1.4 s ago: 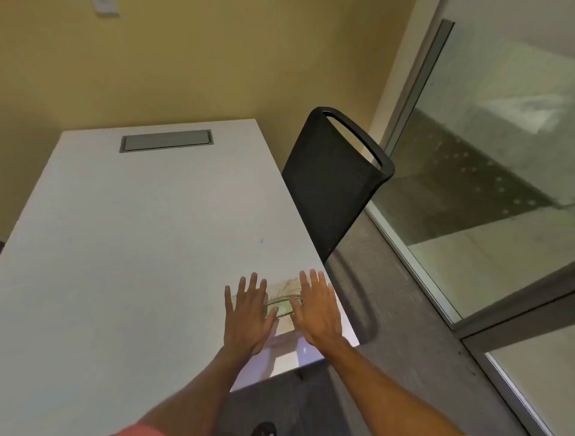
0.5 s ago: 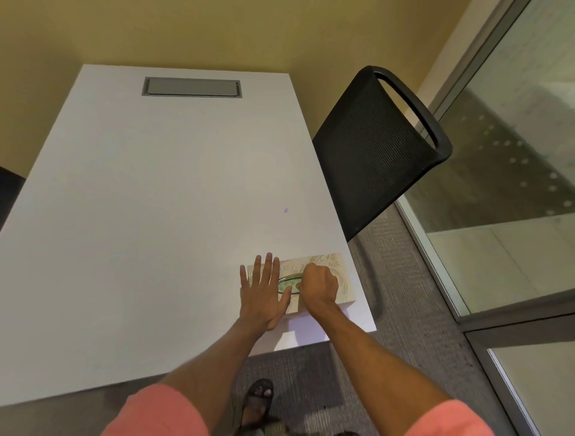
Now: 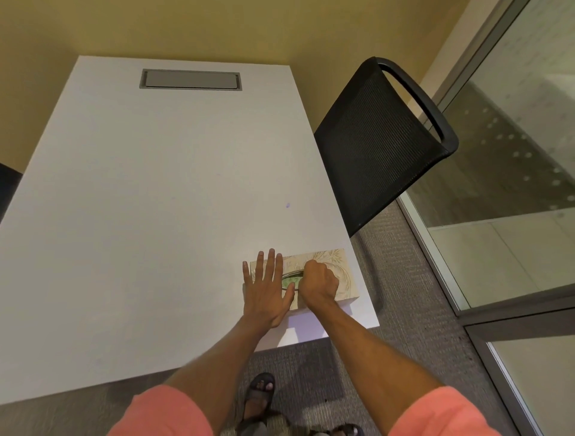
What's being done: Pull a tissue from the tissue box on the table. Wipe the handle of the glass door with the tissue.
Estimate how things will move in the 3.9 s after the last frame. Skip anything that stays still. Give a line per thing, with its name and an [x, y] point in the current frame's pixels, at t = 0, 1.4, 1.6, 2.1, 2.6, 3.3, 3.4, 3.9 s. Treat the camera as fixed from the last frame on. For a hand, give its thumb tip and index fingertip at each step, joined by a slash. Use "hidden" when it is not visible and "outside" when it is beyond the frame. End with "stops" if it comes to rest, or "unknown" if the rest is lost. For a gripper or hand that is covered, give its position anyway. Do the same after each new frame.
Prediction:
white tissue: hidden [308, 274] [312, 270] [338, 247] [481, 266] outside outside outside
left hand: [292, 283]/[277, 256] [291, 285]/[276, 258] [293, 285]/[277, 259] [314, 250]/[312, 242] [483, 264]/[477, 266] outside outside outside
right hand: [310, 276]/[308, 271] [310, 269]/[309, 266] [316, 261]/[315, 258] [356, 235]/[354, 231] [511, 258]/[505, 251] outside outside outside

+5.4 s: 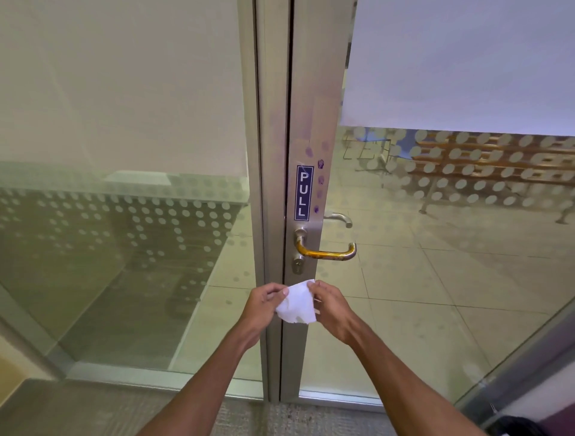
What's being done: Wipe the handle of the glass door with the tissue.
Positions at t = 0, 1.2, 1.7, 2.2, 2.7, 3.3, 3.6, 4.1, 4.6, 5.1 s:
white tissue: [297, 302] [333, 256] [314, 252] [311, 249] [331, 254] [340, 254] [338, 256] [301, 253] [300, 252] [310, 254]
left hand: [285, 291]/[290, 293] [295, 184]/[276, 145] stops
right hand: [308, 285]/[300, 291] [330, 262]/[327, 251] [307, 275]/[305, 244] [299, 276]/[299, 245] [329, 264]/[325, 247] [346, 260]/[342, 245] [349, 258]/[343, 244] [299, 270]/[299, 244] [291, 277]/[290, 246] [306, 263]/[312, 245]

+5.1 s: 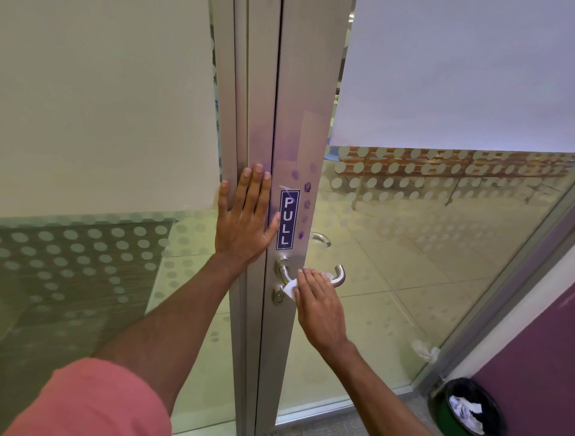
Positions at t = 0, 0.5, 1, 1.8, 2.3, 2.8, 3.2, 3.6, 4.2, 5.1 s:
white tissue: [298, 285] [302, 284] [323, 282] [316, 284] [287, 280] [317, 281] [339, 279] [335, 288] [310, 292] [297, 289]
right hand: [295, 296]/[299, 275] [304, 287]/[309, 274] [324, 282]/[324, 277] [316, 288]/[313, 281] [292, 290]/[290, 272] [325, 286]/[319, 278] [344, 277]/[342, 266] [343, 286]/[333, 275] [307, 292]/[300, 277] [299, 292]/[290, 279]

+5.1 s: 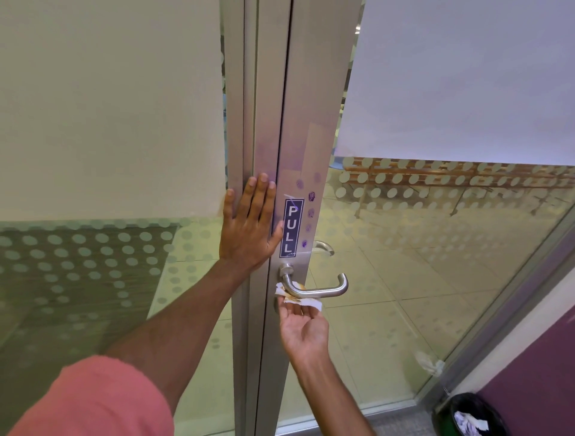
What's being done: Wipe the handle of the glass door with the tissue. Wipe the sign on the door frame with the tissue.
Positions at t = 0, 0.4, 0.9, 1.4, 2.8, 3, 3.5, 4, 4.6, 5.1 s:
white tissue: [299, 298] [332, 299] [346, 295] [293, 260] [291, 282] [286, 279] [335, 284] [307, 346] [313, 364] [308, 335]
left hand: [282, 219]/[268, 182] [282, 218]/[268, 181] [281, 218]/[267, 181] [281, 218]/[267, 180] [281, 218]/[268, 181] [282, 219]/[268, 181] [283, 221]/[263, 178] [307, 356]/[309, 353] [299, 347]/[296, 342] [292, 303]/[280, 292]
right hand: [301, 300]/[292, 287] [333, 293]/[332, 280] [352, 287]/[346, 277] [292, 281]/[288, 256] [287, 309]/[284, 291] [284, 317]/[280, 281] [346, 304]/[329, 283] [309, 368]/[303, 343] [312, 355]/[305, 348] [306, 328]/[299, 315]

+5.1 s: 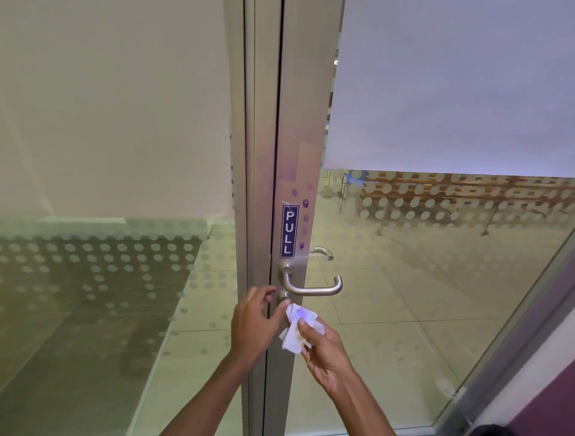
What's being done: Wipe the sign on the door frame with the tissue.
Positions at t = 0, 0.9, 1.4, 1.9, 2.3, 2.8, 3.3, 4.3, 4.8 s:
white tissue: [299, 326] [313, 196] [312, 218] [298, 199] [299, 197] [312, 193] [313, 189] [300, 198] [290, 198]
left hand: [285, 296]/[276, 287] [279, 190]/[262, 152] [280, 191]/[263, 152] [277, 190]/[263, 153] [271, 189]/[263, 153] [272, 189]/[263, 154] [276, 191]/[263, 154] [270, 196]/[264, 153] [269, 195]/[262, 153]
right hand: [298, 320]/[293, 309] [302, 216]/[310, 189] [296, 240]/[308, 213] [281, 222]/[292, 195] [285, 221]/[295, 191] [291, 217]/[307, 190] [290, 214]/[307, 185] [280, 221]/[294, 191] [274, 221]/[285, 190]

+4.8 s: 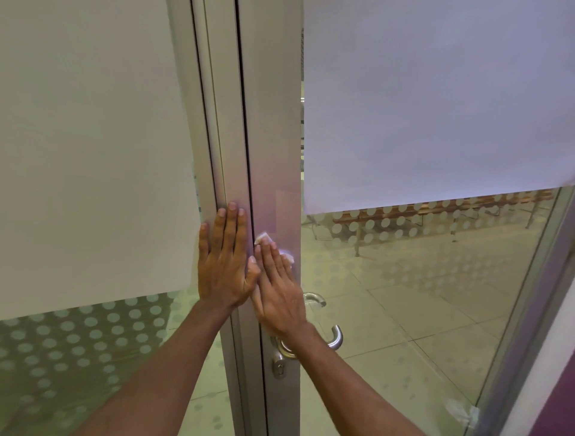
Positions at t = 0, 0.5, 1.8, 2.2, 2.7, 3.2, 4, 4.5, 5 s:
white tissue: [272, 249] [291, 288] [291, 308] [298, 290] [294, 255] [294, 301] [282, 303] [273, 245] [266, 261]
right hand: [258, 278]/[266, 242] [289, 320]/[281, 286] [301, 348]/[286, 306] [295, 337]/[291, 293] [291, 294]/[295, 254] [299, 339]/[294, 293] [315, 318]/[282, 301] [277, 273]/[272, 246] [289, 278]/[264, 261]

